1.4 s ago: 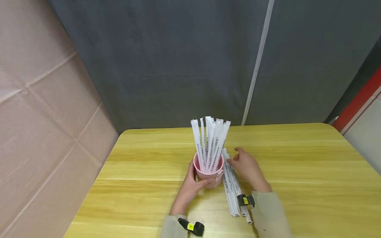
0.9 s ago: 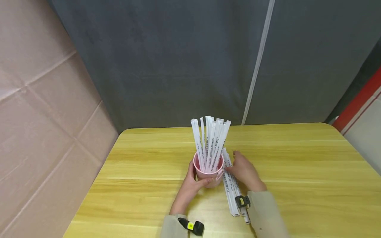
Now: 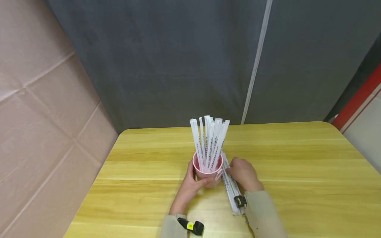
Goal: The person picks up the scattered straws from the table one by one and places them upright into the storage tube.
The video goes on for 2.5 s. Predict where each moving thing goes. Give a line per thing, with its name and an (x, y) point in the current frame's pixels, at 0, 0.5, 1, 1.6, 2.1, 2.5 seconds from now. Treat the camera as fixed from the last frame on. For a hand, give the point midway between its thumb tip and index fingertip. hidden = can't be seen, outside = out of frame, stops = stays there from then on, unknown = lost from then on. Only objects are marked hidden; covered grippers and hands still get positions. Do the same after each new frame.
white paper-wrapped straw: (235, 184) (238, 182) (239, 170) (248, 143) (233, 145) (222, 149)
right hand: (230, 173) (232, 170) (240, 158) (254, 135) (239, 138) (226, 146)

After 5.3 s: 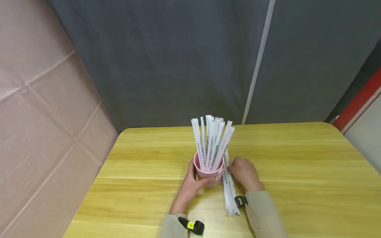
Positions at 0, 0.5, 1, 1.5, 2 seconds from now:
white paper-wrapped straw: (232, 180) (233, 179) (239, 166) (254, 135) (244, 132)
right hand: (232, 172) (233, 173) (240, 156) (256, 131) (245, 134)

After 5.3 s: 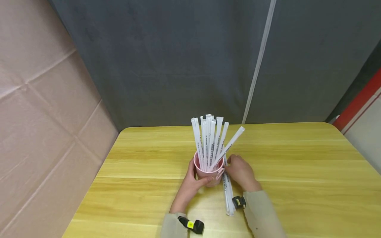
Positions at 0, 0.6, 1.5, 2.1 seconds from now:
white paper-wrapped straw: (229, 183) (229, 182) (242, 147) (243, 137)
right hand: (226, 166) (227, 172) (245, 142) (243, 137)

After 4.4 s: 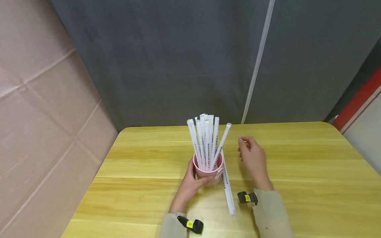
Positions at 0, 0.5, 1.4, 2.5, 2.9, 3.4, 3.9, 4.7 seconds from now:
white paper-wrapped straw: (228, 183) (228, 183) (228, 183) (229, 183) (233, 177) (237, 165) (249, 138) (235, 135)

